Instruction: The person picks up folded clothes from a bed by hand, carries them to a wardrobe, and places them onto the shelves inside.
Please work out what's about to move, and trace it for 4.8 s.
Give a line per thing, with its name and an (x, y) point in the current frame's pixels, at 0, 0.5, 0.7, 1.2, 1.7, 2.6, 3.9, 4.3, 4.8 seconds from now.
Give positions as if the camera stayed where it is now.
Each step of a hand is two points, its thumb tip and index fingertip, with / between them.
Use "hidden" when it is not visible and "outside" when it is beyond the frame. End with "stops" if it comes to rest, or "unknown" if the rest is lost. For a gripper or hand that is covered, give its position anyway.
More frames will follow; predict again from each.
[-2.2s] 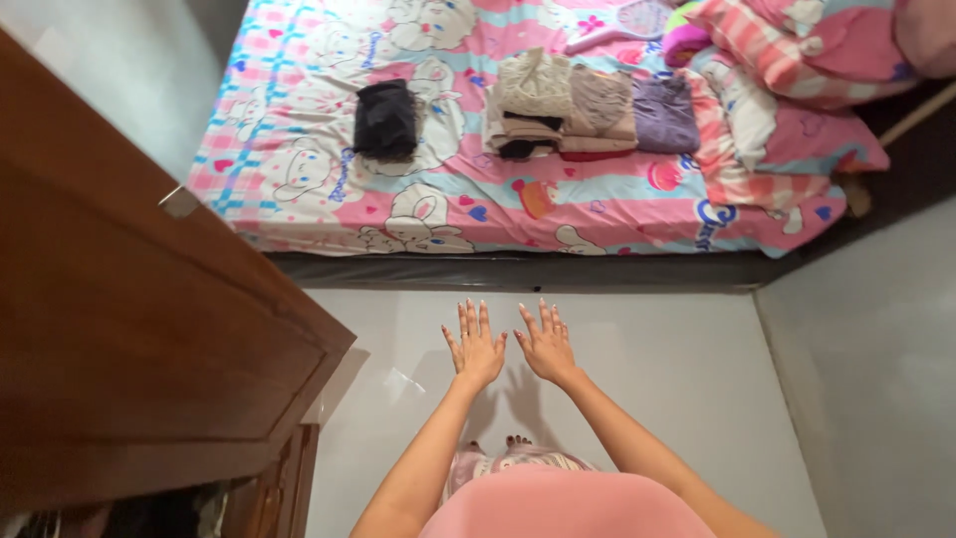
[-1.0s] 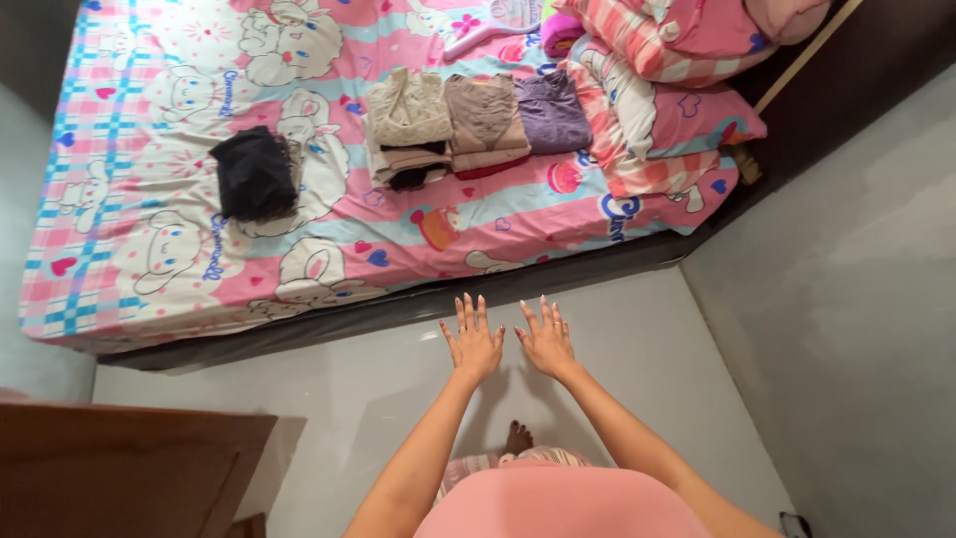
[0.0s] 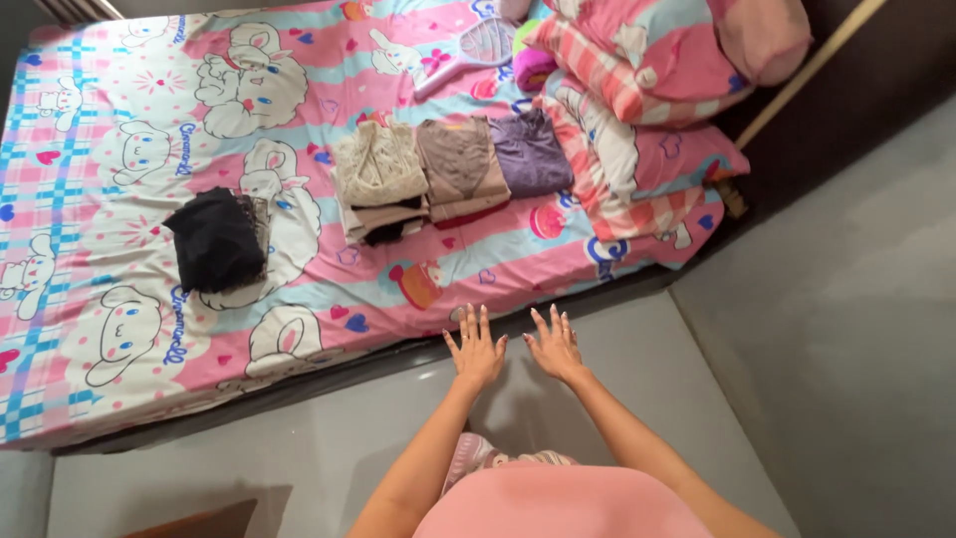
left hand: (505, 338)/(481, 307) (463, 286)/(440, 259) (461, 280)/(439, 254) (471, 246)/(449, 226) (506, 191)/(486, 176) (508, 162)/(488, 150) (473, 112)/(462, 94) (465, 112)/(441, 109) (476, 114)/(457, 101)
right hand: (526, 337)/(535, 309) (488, 264)/(497, 236) (493, 259)/(502, 232) (495, 229)/(501, 205) (531, 194)/(538, 176) (517, 166)/(520, 148) (479, 108)/(478, 89) (516, 109)/(522, 95) (506, 109)/(510, 93)

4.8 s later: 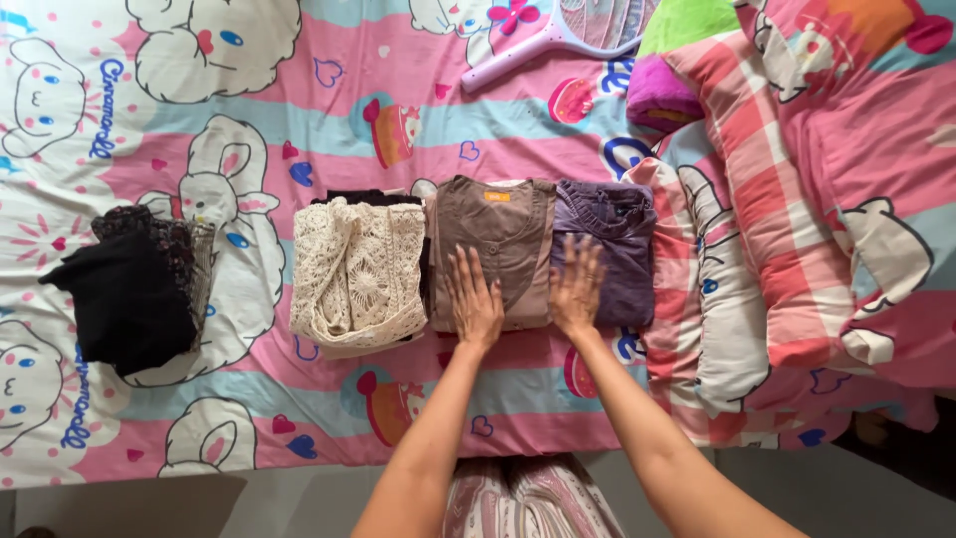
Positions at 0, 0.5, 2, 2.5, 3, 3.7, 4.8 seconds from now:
left hand: (496, 282)/(470, 249) (481, 195)/(452, 167) (470, 355)/(439, 331) (469, 301)/(447, 272) (484, 369)/(466, 339) (510, 245)/(507, 210) (536, 173)/(522, 147)
right hand: (552, 269)/(571, 239) (537, 197)/(552, 167) (479, 231)/(465, 198) (473, 266)/(447, 245) (539, 213)/(556, 184) (525, 310)/(537, 282) (526, 330)/(551, 300)

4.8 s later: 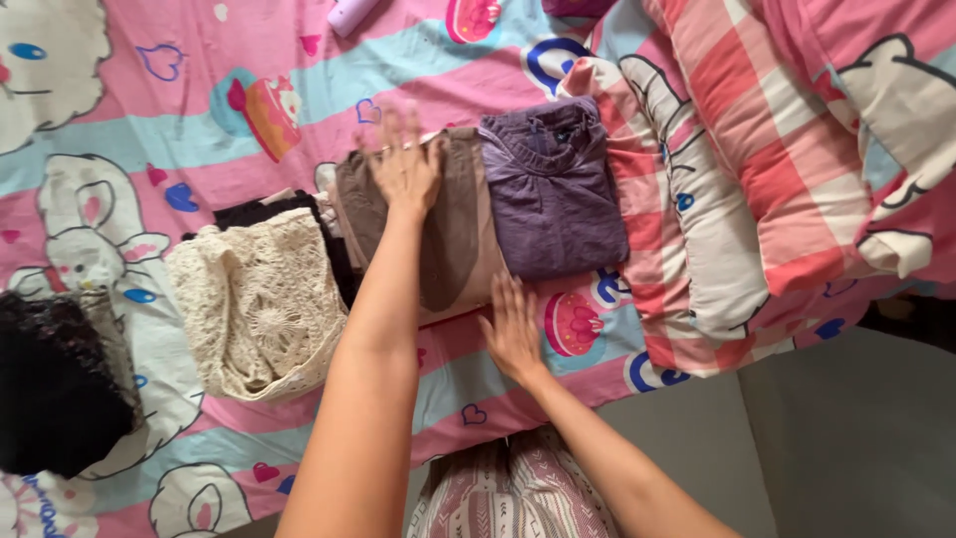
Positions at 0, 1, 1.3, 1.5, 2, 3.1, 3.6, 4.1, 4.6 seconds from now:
folded brown and pink buttoned top: (429, 227) (429, 227) (429, 227) (429, 227) (429, 227) (429, 227) (431, 248) (436, 262) (421, 268)
left hand: (439, 142)/(417, 117) (380, 210)/(351, 183) (388, 253)/(353, 228) (405, 283)/(375, 257) (370, 212)/(339, 190) (371, 324)/(346, 308) (368, 294)/(348, 283) (376, 276)/(367, 285) (365, 282)/(363, 292)
right hand: (481, 319)/(498, 279) (449, 197)/(451, 155) (455, 227)/(460, 189) (428, 263)/(427, 223) (428, 214)/(417, 180) (399, 311)/(373, 281) (452, 326)/(418, 306) (457, 220)/(475, 198) (445, 210)/(459, 208)

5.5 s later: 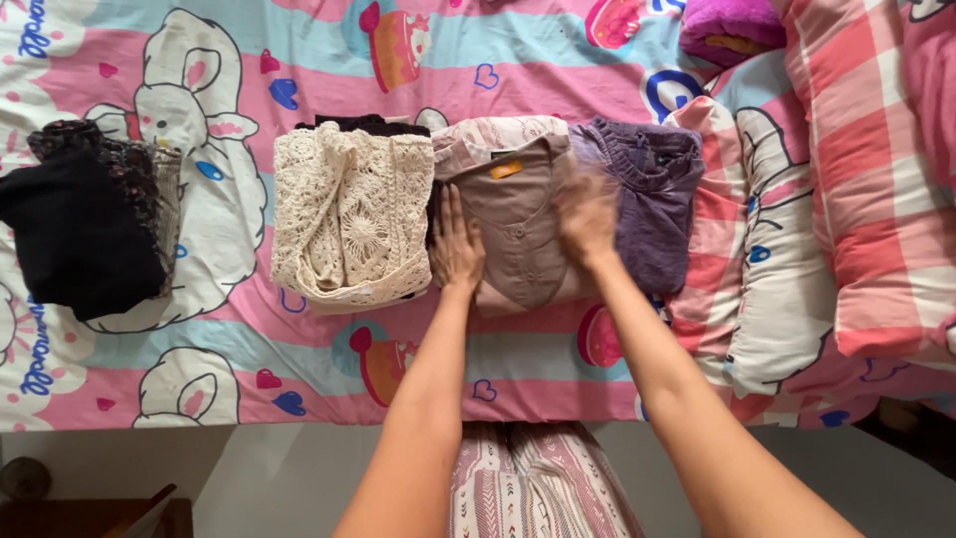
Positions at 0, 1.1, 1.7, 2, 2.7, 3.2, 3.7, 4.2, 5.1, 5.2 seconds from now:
folded brown and pink buttoned top: (514, 227) (514, 227) (514, 227) (514, 227) (514, 227) (514, 227) (514, 227) (514, 227) (503, 213) (504, 210)
left hand: (476, 220)/(457, 192) (474, 283)/(440, 259) (567, 225)/(582, 193) (512, 145)/(484, 102) (482, 231)/(480, 193) (471, 203)/(456, 169) (456, 258)/(449, 223) (447, 207)/(428, 177) (468, 228)/(428, 196) (484, 239)/(445, 194)
right hand: (583, 189)/(579, 160) (567, 254)/(595, 215) (556, 240)/(586, 216) (585, 318)/(622, 309) (480, 277)/(491, 246) (499, 378)/(508, 348) (463, 246)/(459, 214) (491, 353)/(475, 335) (568, 200)/(595, 177) (558, 200)/(587, 172)

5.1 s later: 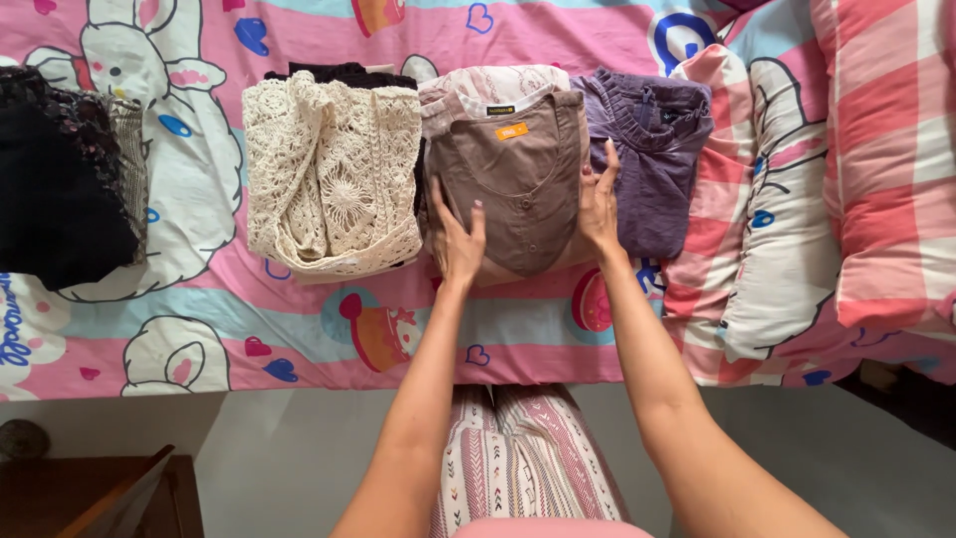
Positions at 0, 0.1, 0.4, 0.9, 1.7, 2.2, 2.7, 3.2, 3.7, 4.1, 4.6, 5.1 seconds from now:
folded brown and pink buttoned top: (515, 188) (517, 186) (517, 187) (515, 192) (523, 226) (500, 277) (521, 371) (567, 499) outside outside outside outside
left hand: (480, 208)/(432, 174) (499, 220)/(455, 172) (513, 236)/(489, 179) (496, 221)/(478, 167) (495, 272)/(479, 195) (465, 323)/(439, 245) (473, 431)/(458, 344) outside/(511, 516) outside outside outside outside
right hand: (588, 171)/(615, 143) (578, 172)/(608, 139) (573, 167)/(604, 135) (571, 175)/(578, 136) (561, 236)/(590, 168) (540, 319)/(587, 233) (565, 431)/(616, 355) outside/(661, 498) outside outside outside outside

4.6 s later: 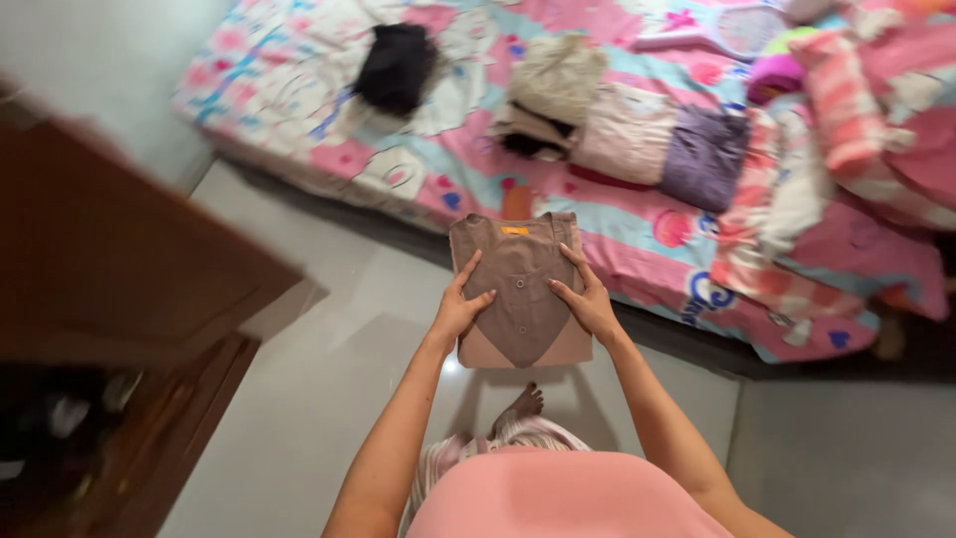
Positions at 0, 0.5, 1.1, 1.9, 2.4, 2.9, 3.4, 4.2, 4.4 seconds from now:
folded brown and pink buttoned top: (521, 290) (328, 348) (122, 485) outside outside outside outside outside outside
left hand: (495, 296)/(481, 251) (298, 367)/(268, 337) (93, 521)/(43, 506) outside outside outside outside outside outside
right hand: (549, 285)/(562, 246) (352, 324)/(342, 286) (139, 459)/(110, 415) outside outside outside outside outside outside

